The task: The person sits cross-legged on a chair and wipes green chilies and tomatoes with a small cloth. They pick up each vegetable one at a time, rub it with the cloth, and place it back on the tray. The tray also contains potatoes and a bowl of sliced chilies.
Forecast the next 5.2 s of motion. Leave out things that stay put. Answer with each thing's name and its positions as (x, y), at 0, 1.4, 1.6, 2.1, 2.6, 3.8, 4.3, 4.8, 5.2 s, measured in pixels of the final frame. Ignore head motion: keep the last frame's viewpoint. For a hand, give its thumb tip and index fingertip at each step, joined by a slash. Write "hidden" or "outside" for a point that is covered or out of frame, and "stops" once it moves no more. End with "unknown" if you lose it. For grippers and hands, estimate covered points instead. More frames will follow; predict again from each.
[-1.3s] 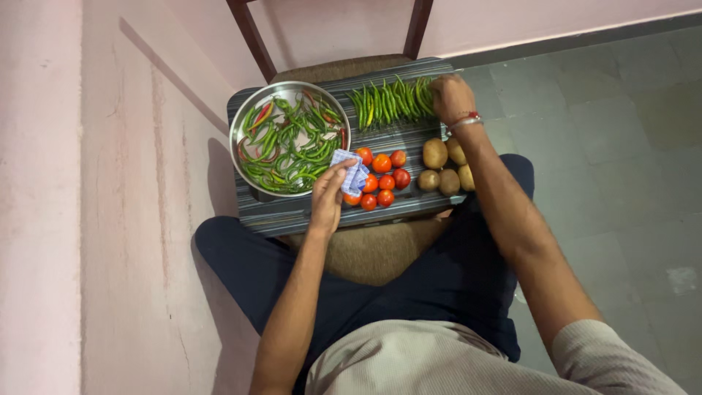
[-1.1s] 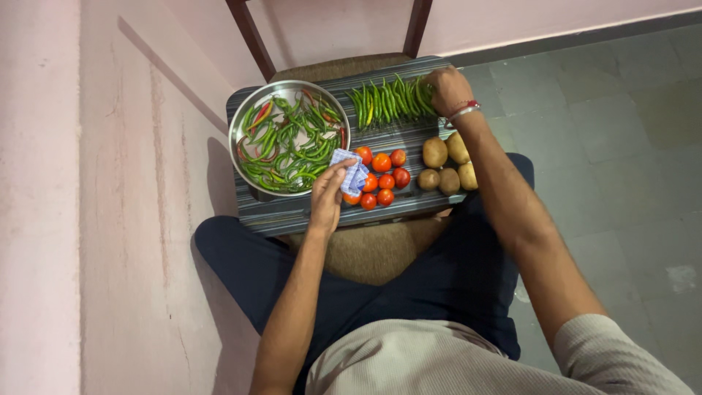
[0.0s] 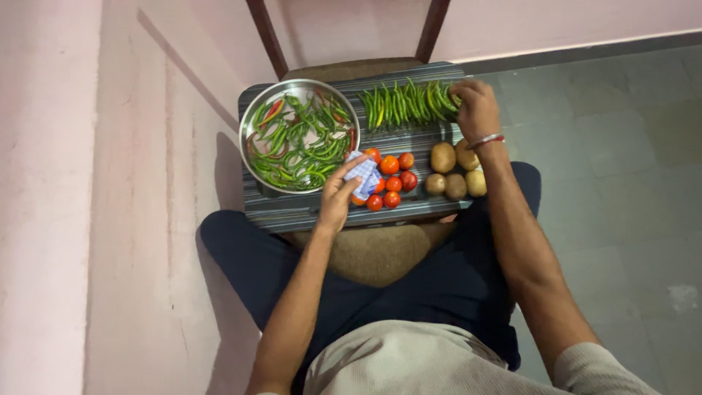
blue and white checked cloth: (363, 176) (374, 190) (375, 190) (377, 181) (357, 211) (384, 183) (381, 183) (386, 181) (386, 179)
green chili: hidden hidden hidden (264, 149) (350, 189) (387, 158) (382, 167) (378, 177) (375, 188)
left hand: (361, 179)/(365, 158) (275, 162)/(265, 154) (272, 157)/(266, 153) (267, 149)/(264, 147) (349, 174)/(355, 171) (379, 195)/(378, 171) (375, 189)/(373, 182) (373, 181)/(381, 190) (373, 196)/(384, 179)
right hand: (466, 99)/(454, 92) (383, 184)/(376, 185) (383, 184)/(376, 185) (383, 184)/(379, 171) (365, 214)/(356, 200) (393, 177)/(393, 163) (387, 180)/(385, 169) (389, 188)/(389, 173) (388, 186)/(383, 172)

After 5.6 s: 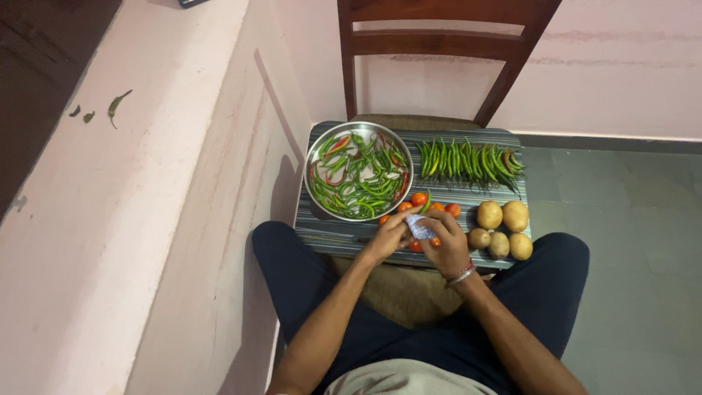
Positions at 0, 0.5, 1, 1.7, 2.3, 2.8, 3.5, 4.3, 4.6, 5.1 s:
blue and white checked cloth: (419, 226) (431, 223) (443, 214) (442, 213) (449, 212) (422, 227) (429, 225) (452, 213) (438, 217) (419, 207)
green chili: (423, 207) (426, 207) (424, 218) (422, 222) (425, 216) (409, 230) (412, 230) (432, 224) (433, 226) (423, 208)
left hand: (409, 222)/(420, 206) (411, 224)/(424, 209) (414, 227)/(430, 211) (414, 234)/(429, 212) (410, 229)/(429, 212) (412, 220)/(425, 217) (415, 219)/(423, 228) (424, 226)/(430, 213) (426, 228)/(432, 217) (413, 213)/(415, 209)
right hand: (421, 233)/(423, 219) (430, 229)/(432, 216) (442, 222)/(445, 211) (442, 222)/(443, 211) (448, 219)/(450, 207) (425, 235)/(423, 223) (429, 231)/(429, 219) (449, 217)/(453, 205) (437, 221)/(450, 207) (433, 219)/(444, 208)

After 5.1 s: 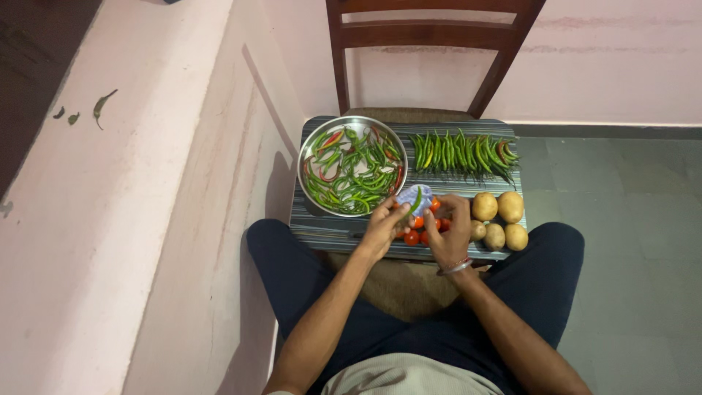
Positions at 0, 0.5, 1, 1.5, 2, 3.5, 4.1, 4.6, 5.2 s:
blue and white checked cloth: (414, 200) (416, 200) (416, 199) (397, 188) (397, 188) (399, 191) (420, 201) (439, 198) (432, 204)
green chili: (417, 201) (430, 199) (443, 198) (463, 184) (478, 143) (435, 145) hidden hidden hidden
left hand: (407, 205)/(409, 202) (411, 213)/(407, 198) (410, 214)/(405, 197) (393, 201)/(388, 188) (393, 200)/(389, 188) (395, 195)/(391, 193) (392, 199)/(394, 186) (324, 182)/(320, 175) (351, 184)/(349, 173)
right hand: (427, 211)/(438, 200) (423, 212)/(421, 208) (434, 204)/(431, 203) (457, 193)/(464, 186) (477, 151)/(485, 150) (429, 141)/(436, 139) (420, 204)/(417, 195) (442, 201)/(439, 193) (434, 206)/(431, 199)

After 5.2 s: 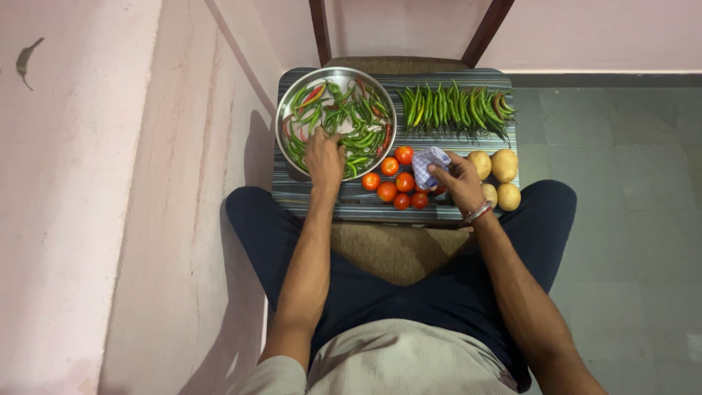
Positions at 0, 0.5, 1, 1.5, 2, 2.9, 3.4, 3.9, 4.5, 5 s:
blue and white checked cloth: (429, 166) (431, 166) (423, 175) (424, 173) (417, 175) (418, 176) (425, 170) (448, 158) (407, 161) (406, 159)
green chili: hidden (335, 137) (358, 153) (405, 176) hidden hidden (408, 174) (412, 165) (416, 161) (435, 148)
left hand: (343, 147)/(340, 135) (331, 125)/(330, 120) (353, 140)/(360, 137) (406, 177)/(415, 168) (405, 181)/(414, 174) (402, 178)/(414, 174) (404, 171)/(411, 184) (402, 168)/(414, 168) (407, 168)/(414, 166) (417, 170)/(416, 155)
right hand: (430, 168)/(428, 161) (433, 167)/(430, 162) (424, 179)/(424, 167) (422, 181)/(428, 163) (421, 185)/(422, 164) (425, 184)/(426, 165) (432, 181)/(430, 160) (443, 163)/(460, 152) (427, 171)/(431, 161) (435, 149)/(438, 143)

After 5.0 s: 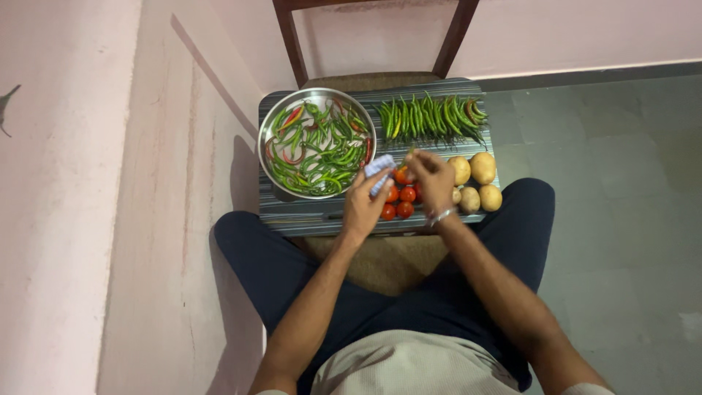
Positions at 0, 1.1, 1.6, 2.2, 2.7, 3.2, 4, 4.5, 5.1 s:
blue and white checked cloth: (380, 172) (373, 171) (401, 184) (412, 186) (414, 186) (414, 187) (400, 195) (409, 193) (400, 199)
green chili: (408, 158) (385, 125) hidden hidden hidden hidden hidden hidden hidden
dark green chili: hidden hidden hidden hidden hidden (282, 159) (406, 170) (407, 169) (393, 188)
left hand: (391, 181)/(389, 167) (370, 178)/(357, 154) (377, 187)/(371, 163) (292, 165)/(277, 164) (287, 162)/(279, 169) (279, 158)/(277, 162) (386, 188)/(393, 174) (389, 191)/(397, 179) (387, 193)/(398, 184)
right hand: (407, 159)/(410, 153) (391, 129)/(392, 131) (398, 185)/(395, 174) (409, 182)/(406, 176) (412, 183)/(409, 177) (412, 183)/(408, 176) (398, 204)/(393, 181) (406, 202)/(404, 178) (402, 204)/(397, 181)

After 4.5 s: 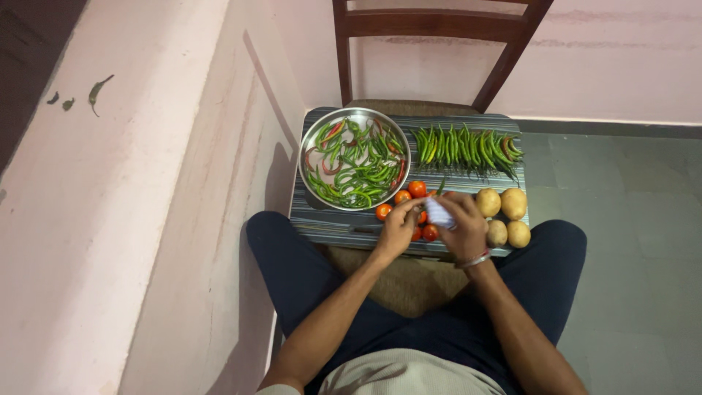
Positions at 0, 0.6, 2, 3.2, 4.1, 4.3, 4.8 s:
blue and white checked cloth: (439, 213) (430, 217) (435, 208) (424, 210) (427, 210) (448, 200) (416, 198)
dark green chili: (439, 190) (422, 206) (417, 207) (411, 194) (407, 211) (409, 217) (402, 204)
left hand: (417, 209)/(426, 198) (414, 211)/(426, 204) (414, 217)/(424, 197) (407, 200)/(416, 192) (408, 200)/(415, 199) (412, 203)/(423, 203) (402, 192)/(414, 189)
right hand: (435, 221)/(436, 197) (430, 223)/(429, 199) (435, 215)/(434, 192) (423, 216)/(424, 194) (428, 215)/(431, 195) (439, 199)/(462, 193) (421, 205)/(436, 195)

